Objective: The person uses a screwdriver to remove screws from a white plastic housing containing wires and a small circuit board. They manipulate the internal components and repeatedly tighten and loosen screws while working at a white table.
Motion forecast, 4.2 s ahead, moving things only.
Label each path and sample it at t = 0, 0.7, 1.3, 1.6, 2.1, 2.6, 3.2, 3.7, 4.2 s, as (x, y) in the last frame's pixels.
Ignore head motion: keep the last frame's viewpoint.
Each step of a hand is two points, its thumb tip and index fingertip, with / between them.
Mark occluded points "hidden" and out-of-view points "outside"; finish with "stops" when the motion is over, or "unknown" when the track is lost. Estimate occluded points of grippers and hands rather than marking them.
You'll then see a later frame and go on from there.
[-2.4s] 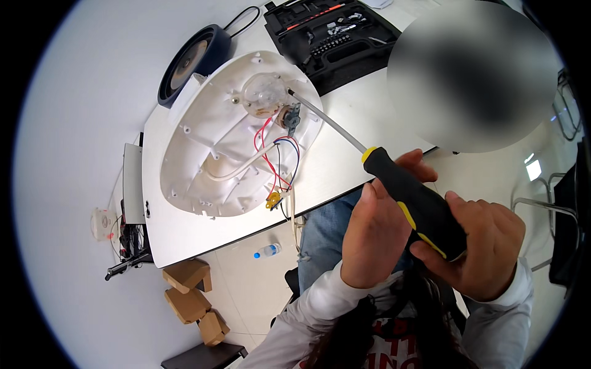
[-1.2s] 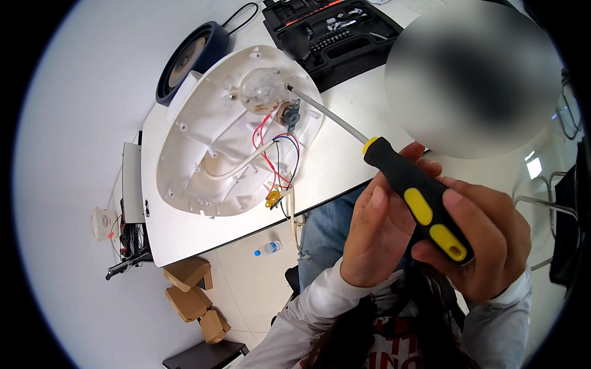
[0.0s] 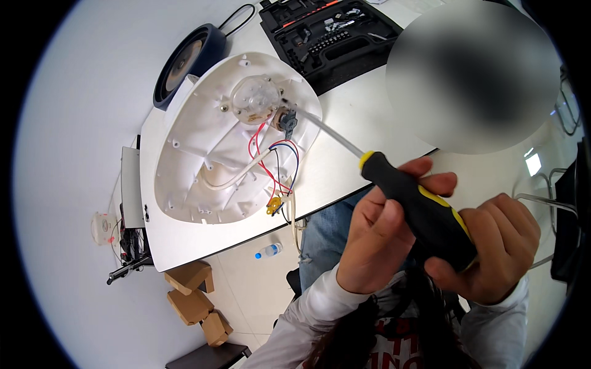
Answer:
black and yellow screwdriver: (395, 183) (396, 193) (392, 187) (390, 184) (391, 181) (385, 179) (388, 184) (377, 184) (379, 182)
left hand: (382, 207)/(416, 156) (398, 223)/(428, 164) (388, 217)/(420, 153) (364, 220)/(414, 145) (378, 227)/(415, 154) (371, 216)/(402, 161) (361, 238)/(414, 174) (353, 238)/(407, 180) (274, 189)/(261, 163)
right hand: (413, 267)/(468, 223) (423, 281)/(472, 233) (408, 282)/(468, 228) (399, 283)/(465, 218) (403, 286)/(468, 224) (428, 258)/(455, 241) (407, 278)/(461, 220) (419, 258)/(400, 282) (427, 254)/(408, 279)

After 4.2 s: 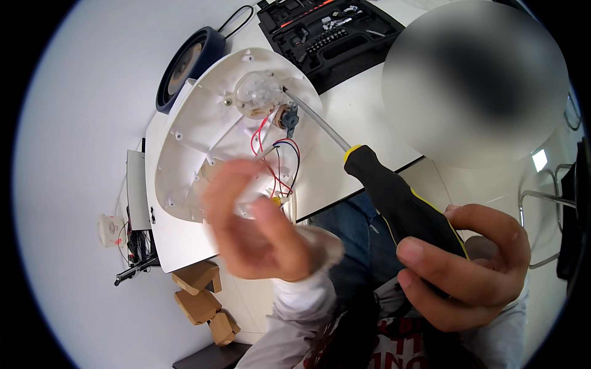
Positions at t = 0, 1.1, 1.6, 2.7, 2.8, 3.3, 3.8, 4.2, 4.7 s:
black and yellow screwdriver: (379, 181) (390, 179) (397, 170) (418, 158) (419, 153) (416, 155) (434, 173) (532, 211) (360, 121)
white plastic housing with wires: (236, 137) (242, 136) (226, 151) (232, 156) (232, 156) (236, 149) (241, 148) stops
left hand: (270, 188)/(258, 163) (217, 114)/(195, 87) (224, 192)/(193, 162) (265, 251)/(243, 239) (266, 249)/(244, 237) (284, 241)/(255, 221) (287, 239)/(258, 219) (285, 240)/(258, 222) (272, 238)/(240, 228)
right hand: (428, 254)/(406, 280) (401, 288)/(463, 212) (422, 223)/(440, 192) (452, 211)/(479, 173) (452, 207)/(480, 168) (451, 214)/(479, 169) (466, 233)/(497, 191) (565, 199)/(560, 167) (325, 122)/(333, 111)

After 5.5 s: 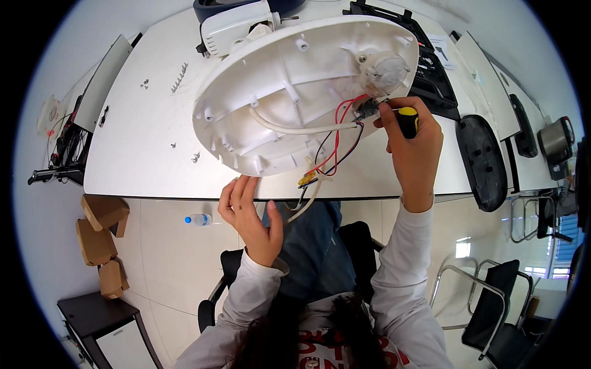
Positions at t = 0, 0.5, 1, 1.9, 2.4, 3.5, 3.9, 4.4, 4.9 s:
white plastic housing with wires: (303, 95) (303, 98) (304, 96) (302, 97) (315, 104) (329, 96) (318, 98) (317, 97) (308, 97)
small silver screw: (196, 157) (196, 157) (196, 157) (196, 157) (196, 157) (200, 154) (201, 153) (193, 159) (404, 173)
left hand: (268, 203)/(254, 177) (267, 204)/(245, 177) (232, 136)/(213, 115) (232, 141)/(211, 120) (246, 153)/(219, 127) (201, 159)/(197, 155) (200, 158)/(197, 156) (196, 169)/(193, 166) (393, 180)/(398, 170)
right hand: (383, 107)/(389, 110) (382, 105)/(388, 109) (382, 103)/(387, 107) (380, 101)/(384, 102) (390, 101)/(395, 100) (388, 103)/(397, 96) (384, 107)/(391, 99) stops

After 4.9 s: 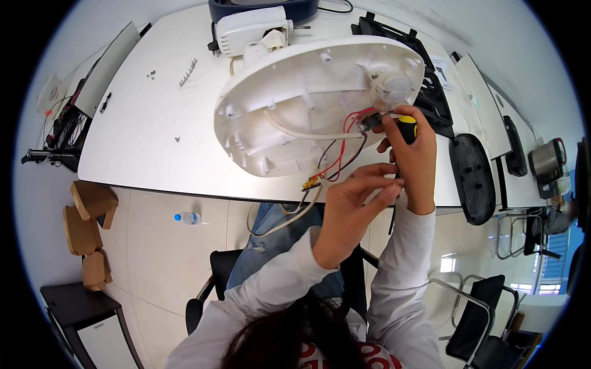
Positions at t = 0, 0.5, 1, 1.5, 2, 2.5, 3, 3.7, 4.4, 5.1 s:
black and yellow screwdriver: (405, 137) (406, 142) (418, 164) (478, 209) (459, 178) (460, 173) (462, 167) (464, 176) stops
small silver screw: (402, 183) (388, 139) (377, 128) (375, 130) stops
left hand: (391, 189)/(396, 180) (383, 143)/(385, 134) (372, 133)/(372, 126) (368, 134)/(370, 127) (367, 134)/(369, 127) (367, 134)/(372, 128) (365, 135)/(371, 127) stops
right hand: (386, 117)/(391, 113) (388, 121)/(387, 110) (412, 127)/(409, 118) (528, 233)/(519, 236) (513, 201)/(507, 204) (516, 193)/(509, 196) (520, 186)/(512, 191) (525, 202)/(517, 205) (522, 205)/(515, 207) (520, 203)/(514, 205)

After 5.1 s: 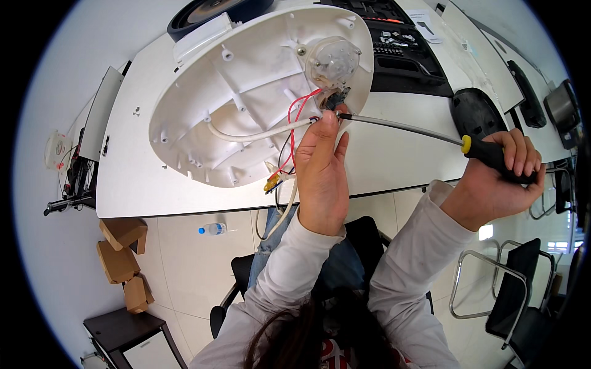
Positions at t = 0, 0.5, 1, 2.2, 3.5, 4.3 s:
black and yellow screwdriver: (465, 144) (464, 142) (463, 141) (466, 146) (459, 162) (488, 167)
right hand: (542, 167)/(535, 171) (541, 163)/(534, 169) (538, 161)/(531, 167) (546, 172)/(537, 176) (499, 196)/(507, 165) (534, 168)/(524, 160)

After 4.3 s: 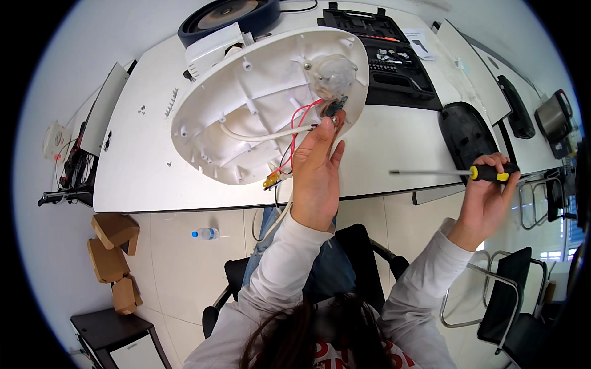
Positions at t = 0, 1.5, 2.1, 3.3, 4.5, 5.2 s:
black and yellow screwdriver: (473, 173) (364, 117) (477, 258) (473, 269) (480, 318) (483, 298)
small silver screw: (333, 119) hidden (321, 109) (319, 111) (309, 99) (306, 96)
left hand: (321, 121)/(336, 118) (323, 118)/(335, 110) (314, 113)/(320, 111) (310, 112)/(318, 110) (302, 104)/(306, 105) (300, 101)/(305, 104)
right hand: (517, 172)/(507, 165) (346, 121)/(359, 109) (468, 237)/(473, 236) (480, 245)/(486, 243) (507, 310)/(513, 300) (513, 289)/(517, 279)

